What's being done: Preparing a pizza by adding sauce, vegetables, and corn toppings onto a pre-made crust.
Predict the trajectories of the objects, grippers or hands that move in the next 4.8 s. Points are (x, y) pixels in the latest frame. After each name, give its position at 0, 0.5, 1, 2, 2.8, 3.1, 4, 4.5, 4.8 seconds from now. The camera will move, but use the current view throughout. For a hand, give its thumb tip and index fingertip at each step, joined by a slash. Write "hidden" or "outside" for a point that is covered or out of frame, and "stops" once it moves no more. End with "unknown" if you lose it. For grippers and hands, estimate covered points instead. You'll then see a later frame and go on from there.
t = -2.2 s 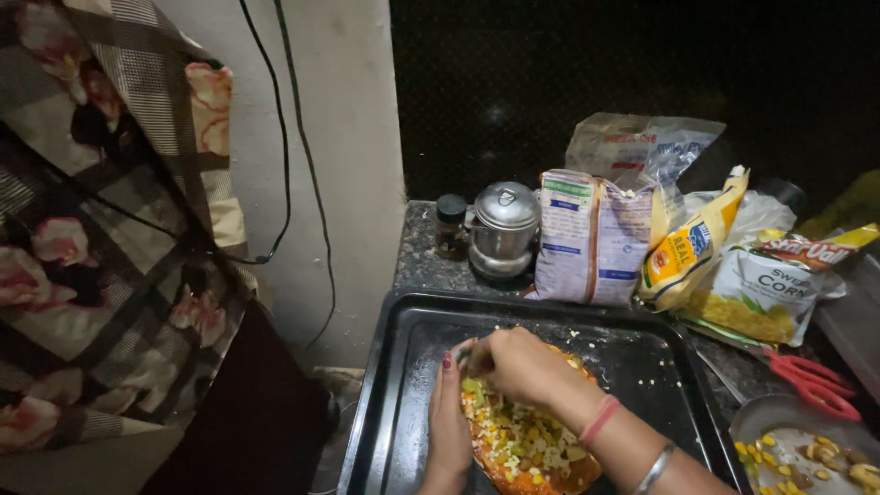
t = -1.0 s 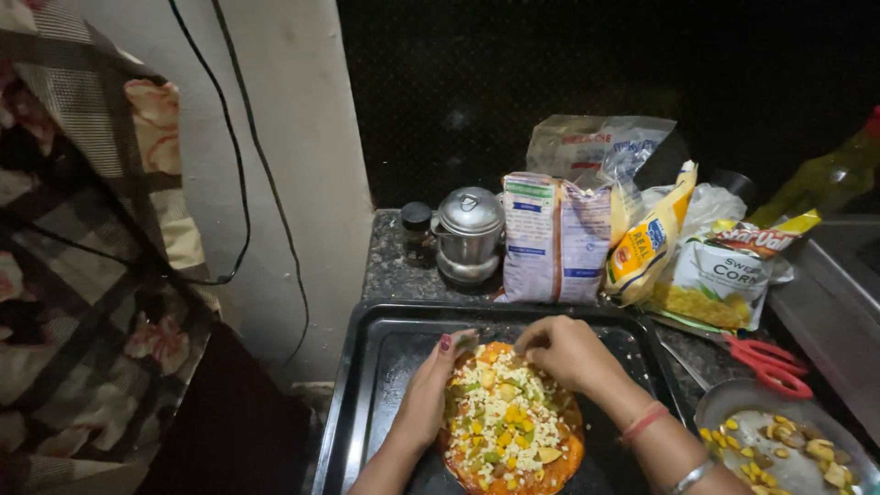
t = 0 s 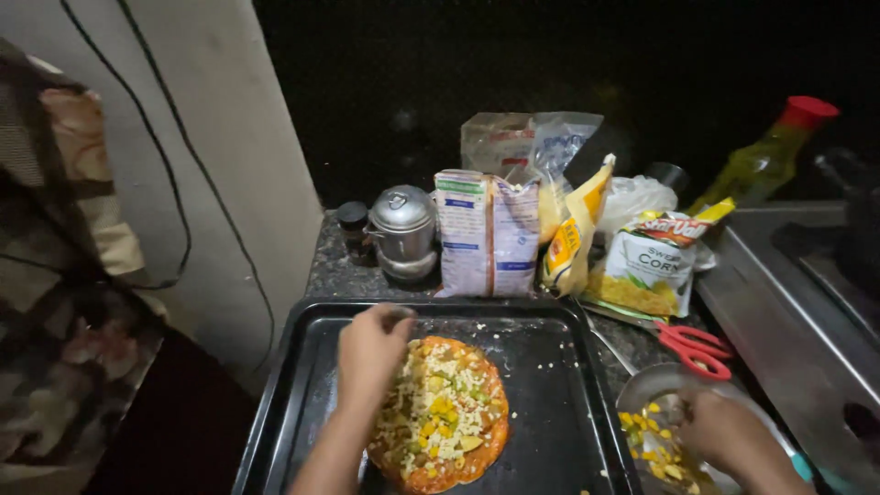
left hand: (414, 319)/(411, 312) (395, 357)/(380, 347) (410, 346)/(392, 338) (416, 351)/(402, 348) (409, 352)/(411, 335) (417, 353)/(411, 335) (520, 367)/(514, 355) (638, 434)/(636, 418) (657, 433)/(646, 411)
right hand: (686, 444)/(683, 419) (457, 360)/(457, 342) (451, 358)/(459, 343) (449, 370)/(449, 347) (460, 351)/(447, 343) (459, 356)/(449, 344) (622, 371)/(620, 367) (713, 433)/(713, 412) (678, 467)/(683, 425)

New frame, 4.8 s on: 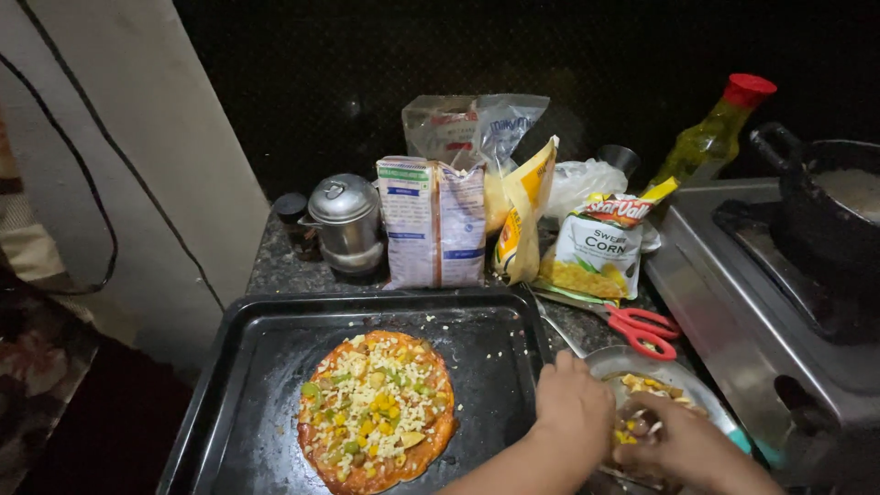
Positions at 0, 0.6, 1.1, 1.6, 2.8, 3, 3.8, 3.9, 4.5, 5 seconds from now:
pinch of sweet corn kernels: (626, 433) (634, 432) (633, 427) (629, 437) (437, 386) (393, 364) (336, 333) (323, 338) hidden hidden
left hand: (595, 422)/(587, 400) (604, 425)/(599, 405) (603, 425)/(598, 413) (603, 424)/(594, 412) (317, 398)/(318, 383) (346, 419)/(333, 405) (265, 359)/(283, 354) (263, 351)/(292, 347) (250, 351)/(294, 338) (264, 350)/(303, 338)
right hand: (622, 454)/(629, 412) (635, 449)/(631, 399) (622, 453)/(626, 396) (629, 465)/(637, 395) (452, 388)/(448, 382) (416, 369)/(413, 355) (361, 330)/(359, 321) (349, 329)/(350, 320) (325, 340)/(313, 329) (347, 317)/(344, 311)

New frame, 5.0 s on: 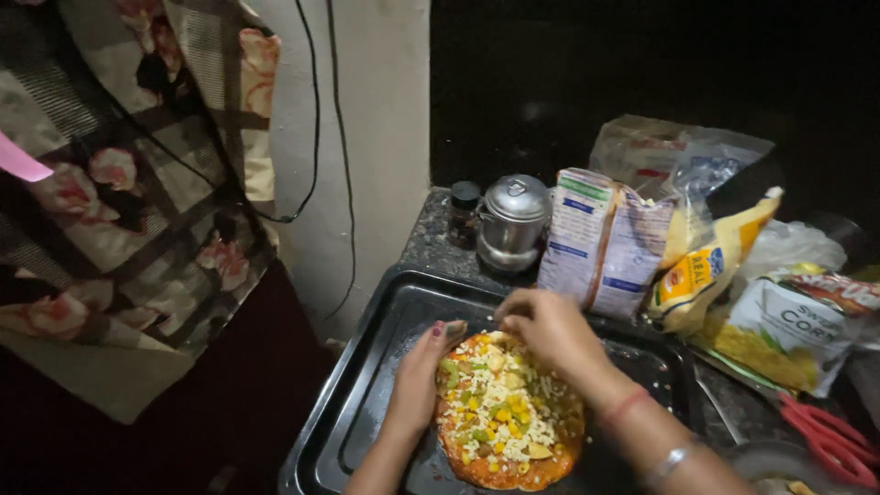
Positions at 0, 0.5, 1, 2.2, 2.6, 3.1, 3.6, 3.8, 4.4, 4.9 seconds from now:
left hand: (434, 330)/(461, 328) (623, 385)/(630, 377) outside outside outside outside outside outside outside outside
right hand: (509, 322)/(505, 316) outside/(830, 473) outside outside outside outside outside outside outside outside/(773, 480)

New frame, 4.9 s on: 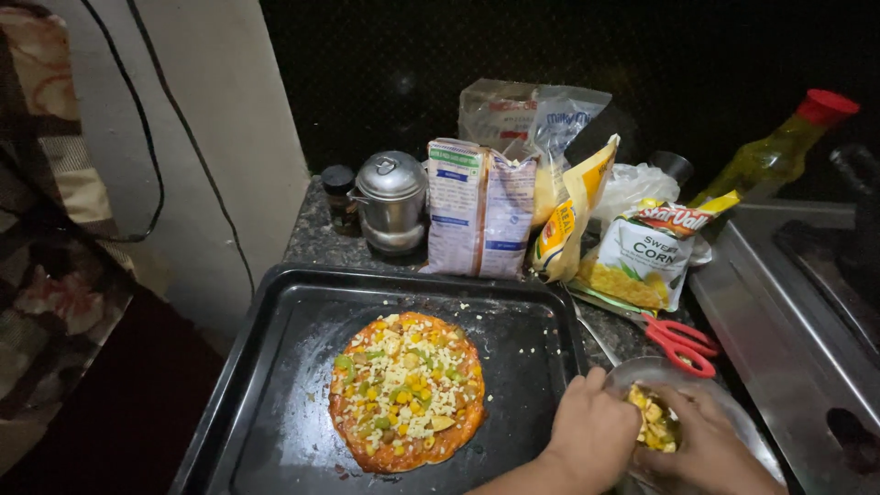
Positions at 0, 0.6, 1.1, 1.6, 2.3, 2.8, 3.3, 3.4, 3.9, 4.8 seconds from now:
handful of paneer pieces and corn: (653, 421) (680, 423) (468, 393) (274, 371) (197, 441) (279, 417) (366, 352) (366, 341) (335, 308) (350, 312)
left hand: (618, 430)/(612, 428) (519, 359)/(517, 351) (336, 342)/(342, 334) (297, 352)/(331, 337) (293, 357)/(328, 339) (309, 358)/(329, 342) (318, 361)/(338, 344) (319, 360)/(340, 345) (363, 364)/(346, 339) (365, 321)/(367, 311)
right hand: (637, 462)/(646, 388) (696, 408)/(686, 401) (510, 373)/(502, 367) (370, 367)/(365, 354) (376, 439)/(360, 418) (417, 420)/(416, 405) (449, 368)/(447, 357) (447, 353)/(445, 350) (418, 334)/(418, 325) (427, 341)/(428, 324)

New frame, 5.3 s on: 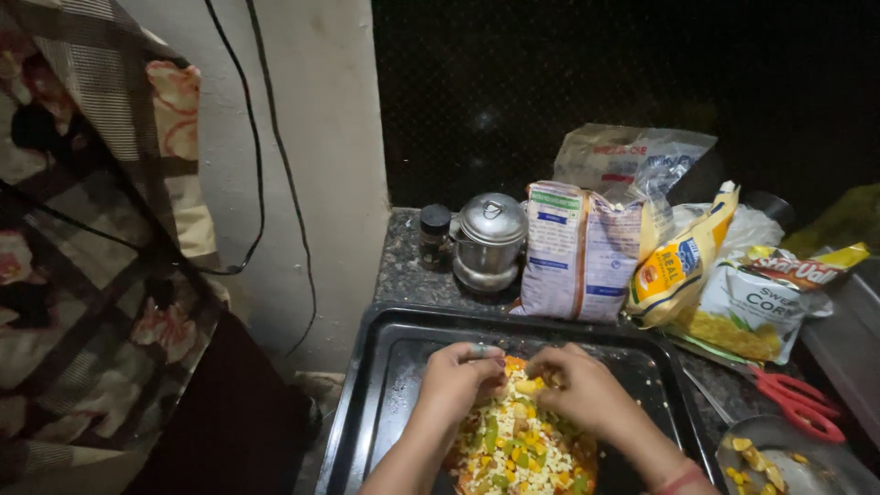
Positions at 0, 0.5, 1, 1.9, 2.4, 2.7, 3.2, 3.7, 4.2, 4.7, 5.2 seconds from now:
handful of paneer pieces and corn: (531, 385) (527, 391) (632, 387) hidden hidden hidden hidden hidden hidden hidden hidden
left hand: (495, 366)/(499, 356) (499, 370)/(502, 358) (591, 358)/(607, 369) (774, 466)/(767, 445) (793, 456)/(776, 435) (803, 464)/(779, 433) (789, 493)/(773, 467) (772, 468)/(764, 460) (796, 488)/(781, 468) (776, 466)/(774, 459) outside/(773, 479)
right hand: (536, 397)/(534, 370) (530, 403)/(530, 372) (650, 395)/(629, 380) outside/(792, 465) (817, 489)/(820, 461) (796, 482)/(804, 456) outside/(802, 493) outside/(795, 491) (852, 492)/(857, 483) outside outside/(781, 477)

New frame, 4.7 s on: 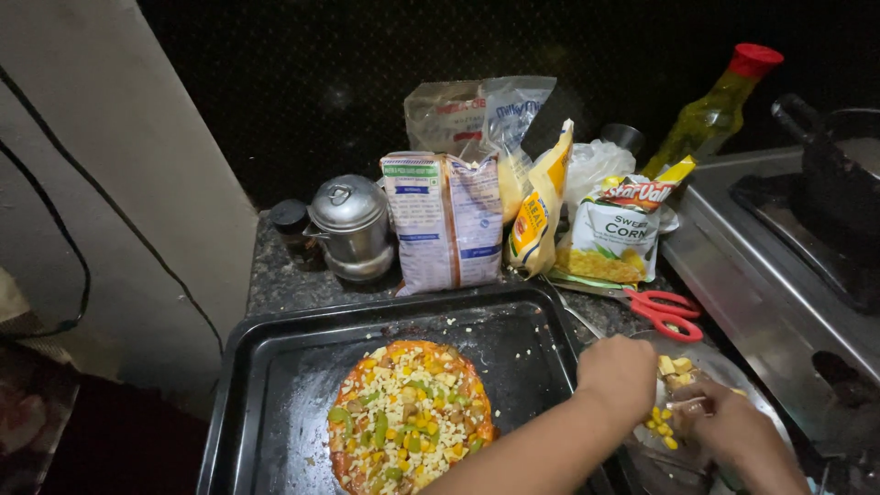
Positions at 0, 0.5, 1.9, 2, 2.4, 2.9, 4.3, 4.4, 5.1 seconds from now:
handful of corn and chopped vegetables: (663, 425) (665, 414) (260, 399) (257, 385) (278, 382) (201, 431) (387, 465) (400, 461) (380, 440)
left hand: (635, 381)/(635, 375) (648, 405)/(640, 392) (263, 385)/(313, 369) (260, 386)/(312, 366) (271, 377)/(322, 358) (260, 384)/(316, 359) (300, 426)/(311, 385) (307, 428)/(315, 384) (371, 460)/(370, 418)
right hand: (681, 425)/(684, 399) (651, 426)/(651, 387) (373, 372)/(364, 363) (366, 364)/(364, 355) (375, 351)/(375, 345) (341, 391)/(337, 385) (475, 427)/(476, 410) (485, 422)/(485, 405) (463, 406)/(459, 394)

